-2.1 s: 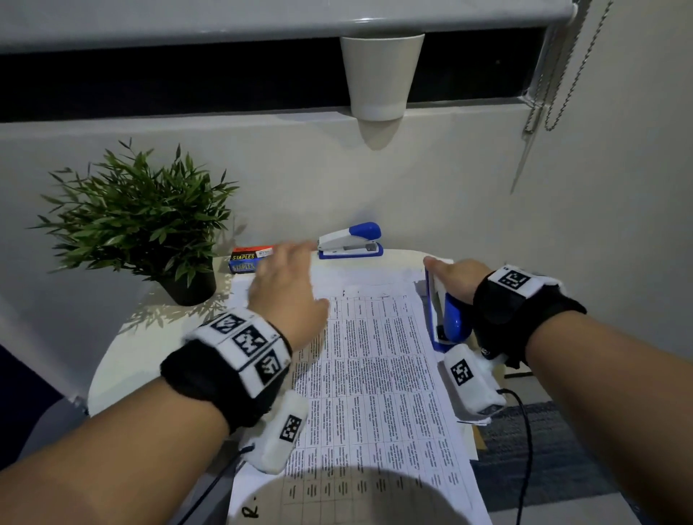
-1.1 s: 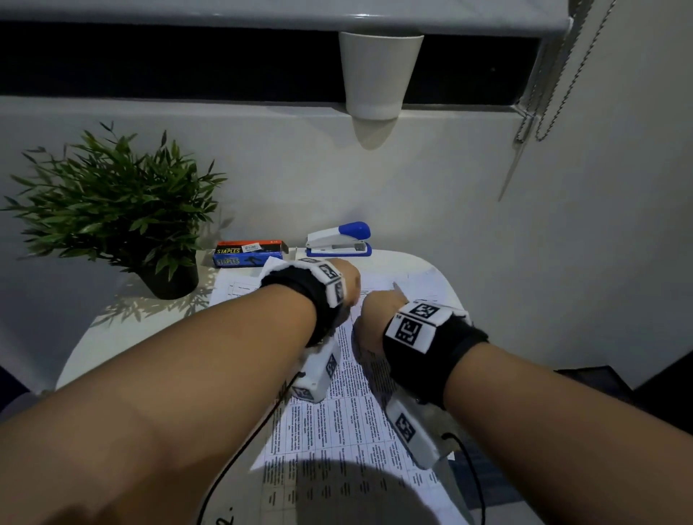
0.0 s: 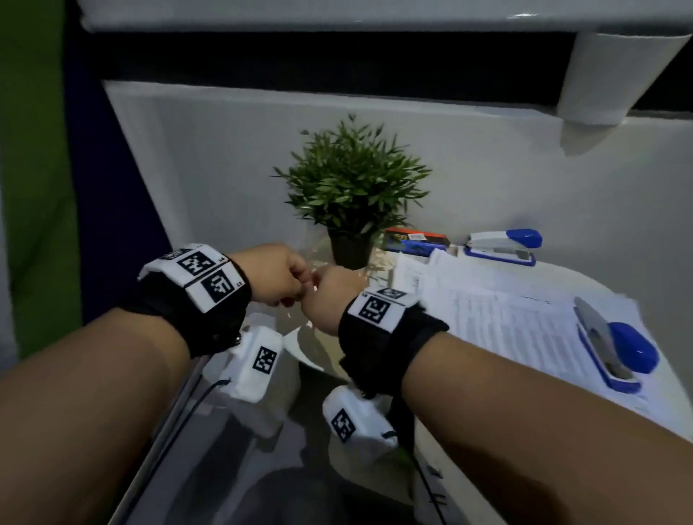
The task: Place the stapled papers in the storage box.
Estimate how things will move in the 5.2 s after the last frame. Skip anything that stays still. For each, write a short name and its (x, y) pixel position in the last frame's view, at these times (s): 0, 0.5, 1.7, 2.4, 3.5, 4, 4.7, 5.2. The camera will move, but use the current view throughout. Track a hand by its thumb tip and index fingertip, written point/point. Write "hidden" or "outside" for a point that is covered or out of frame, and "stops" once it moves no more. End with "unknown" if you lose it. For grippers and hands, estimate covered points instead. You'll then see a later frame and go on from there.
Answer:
printed papers marked H.R.: (509, 336) (509, 336) (509, 336) (509, 336) (509, 336) (502, 428) (498, 464) (495, 463)
left hand: (301, 288)/(307, 295) (220, 317)/(226, 321) (222, 332)/(228, 323) (389, 248)/(391, 248) (439, 296)/(455, 292) (465, 312)/(488, 312) (446, 364)/(472, 363) (448, 369)/(478, 369)
right hand: (307, 288)/(310, 290) (267, 320)/(280, 297) (270, 320)/(278, 292) (371, 278)/(359, 266) (605, 335)/(594, 321) (571, 322)/(548, 322) (582, 370)/(561, 361) (559, 374)/(565, 371)

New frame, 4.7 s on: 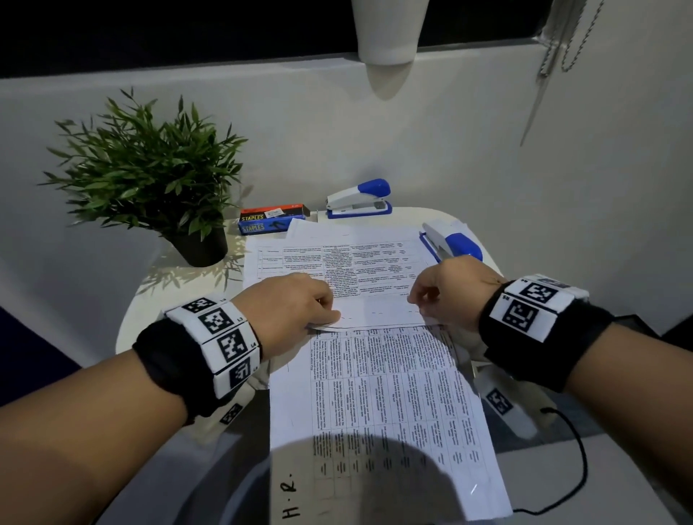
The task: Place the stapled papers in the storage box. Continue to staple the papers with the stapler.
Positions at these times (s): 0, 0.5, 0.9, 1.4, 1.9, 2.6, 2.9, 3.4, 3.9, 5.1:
printed papers marked H.R.: (379, 406) (377, 406) (375, 407) (339, 363) (49, 387) (9, 381) (66, 382) (125, 375) (128, 400) hidden
left hand: (311, 333)/(332, 324) (313, 338)/(337, 328) (316, 336)/(331, 334) (275, 295)/(279, 238) outside outside outside (68, 386)/(69, 387) (85, 412)/(58, 402) (274, 251)/(258, 250)
right hand: (421, 298)/(407, 295) (404, 308)/(412, 303) (370, 310)/(417, 304) (374, 252)/(350, 250) (154, 273)/(130, 258) (103, 381)/(108, 327) (104, 374)/(116, 319) (106, 383)/(116, 320) (108, 377)/(115, 320) (439, 219)/(466, 230)

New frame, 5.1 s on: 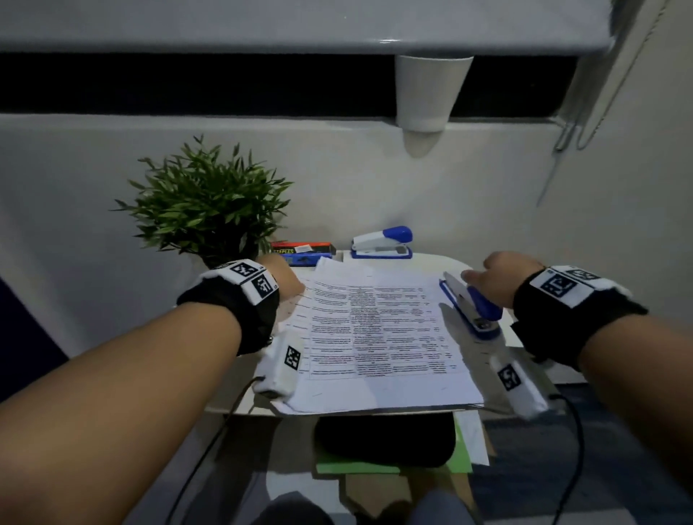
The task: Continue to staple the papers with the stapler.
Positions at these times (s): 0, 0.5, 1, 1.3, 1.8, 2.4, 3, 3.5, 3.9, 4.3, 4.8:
blue and white stapler: (471, 304) (467, 304) (485, 199) (458, 197) (448, 216) (453, 222) (469, 229) (468, 231) (455, 233) (455, 234) (501, 257)
printed papers with tables: (374, 338) (374, 339) (402, 342) (397, 339) (410, 346) (413, 352) (418, 353) (417, 352) (413, 353) (406, 359) (413, 368)
left hand: (305, 286)/(289, 283) (310, 276)/(306, 232) (344, 273)/(357, 255) (361, 277)/(376, 256) (368, 277)/(385, 252) (379, 283)/(394, 256) (361, 290)/(374, 268) (357, 287)/(372, 266) (355, 281)/(354, 222) (384, 277)/(385, 263) (365, 299)/(369, 311)
right hand: (462, 271)/(486, 284) (458, 289)/(469, 295) (455, 207)/(479, 187) (428, 185)/(446, 171) (443, 169)/(423, 193) (444, 167)/(430, 219) (470, 177)/(440, 226) (464, 189)/(470, 233) (443, 200)/(449, 234) (451, 207)/(437, 216) (521, 231)/(485, 243)

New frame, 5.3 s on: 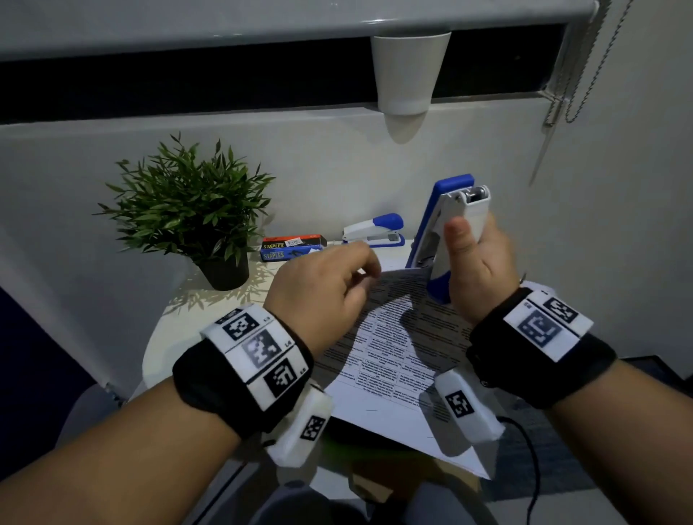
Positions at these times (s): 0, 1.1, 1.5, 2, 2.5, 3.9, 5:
blue and white stapler: (447, 235) (466, 213) (444, 262) (426, 323) (417, 296) (456, 241) (493, 212)
printed papers with tables: (395, 357) (383, 357) (378, 364) (383, 429) (391, 383) (393, 359) (389, 359)
left hand: (370, 281)/(375, 279) (364, 278)/(363, 272) (342, 288)/(349, 289) (343, 343)/(354, 351) (345, 297)/(355, 302) (371, 270)/(373, 269) (371, 274)/(381, 269)
right hand: (471, 210)/(440, 222) (470, 174)/(452, 200) (417, 266)/(426, 235) (405, 321)/(408, 299) (405, 319)/(416, 292) (445, 209)/(445, 208) (515, 160)/(484, 185)

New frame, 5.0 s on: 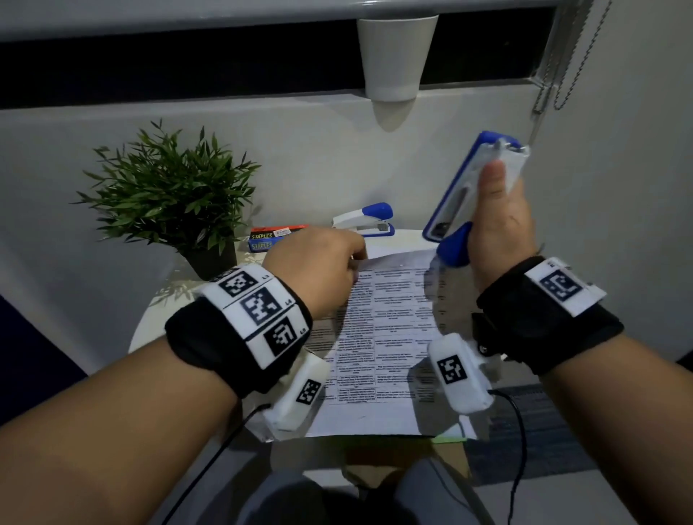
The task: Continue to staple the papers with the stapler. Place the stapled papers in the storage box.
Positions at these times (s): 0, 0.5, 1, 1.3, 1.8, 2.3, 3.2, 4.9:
blue and white stapler: (474, 197) (453, 262) (428, 303) (431, 311) (455, 270) (439, 326) (441, 329) (368, 311)
printed papers with tables: (374, 346) (373, 388) (350, 367) (347, 397) (352, 404) (365, 404) (363, 405) outside
left hand: (355, 262)/(365, 257) (342, 289)/(355, 289) (336, 277)/(342, 279) (335, 318)/(351, 324) (345, 338)/(341, 347) (349, 342)/(385, 332) (325, 337)/(376, 325) outside
right hand: (494, 143)/(466, 171) (451, 212)/(428, 232) (404, 288)/(399, 285) (404, 291)/(400, 296) (433, 254)/(429, 244) (413, 311)/(410, 319) (420, 315)/(413, 319) (136, 382)/(133, 336)

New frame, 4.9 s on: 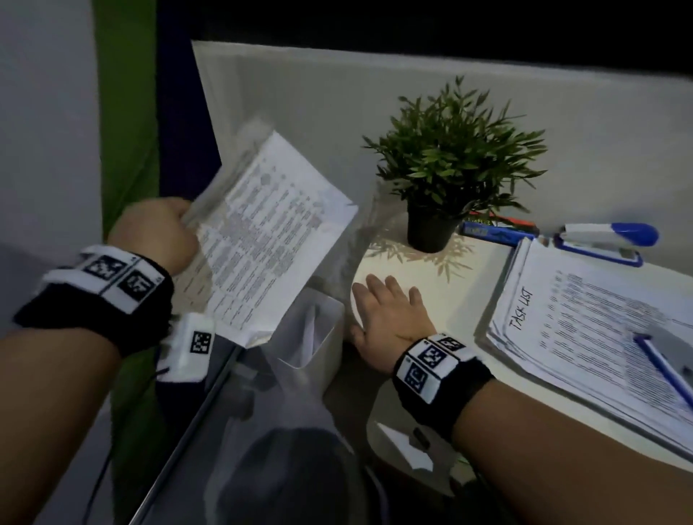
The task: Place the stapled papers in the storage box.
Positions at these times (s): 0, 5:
printed papers with tables: (265, 238) (286, 329)
left hand: (180, 229)/(194, 227) (260, 340)/(250, 335)

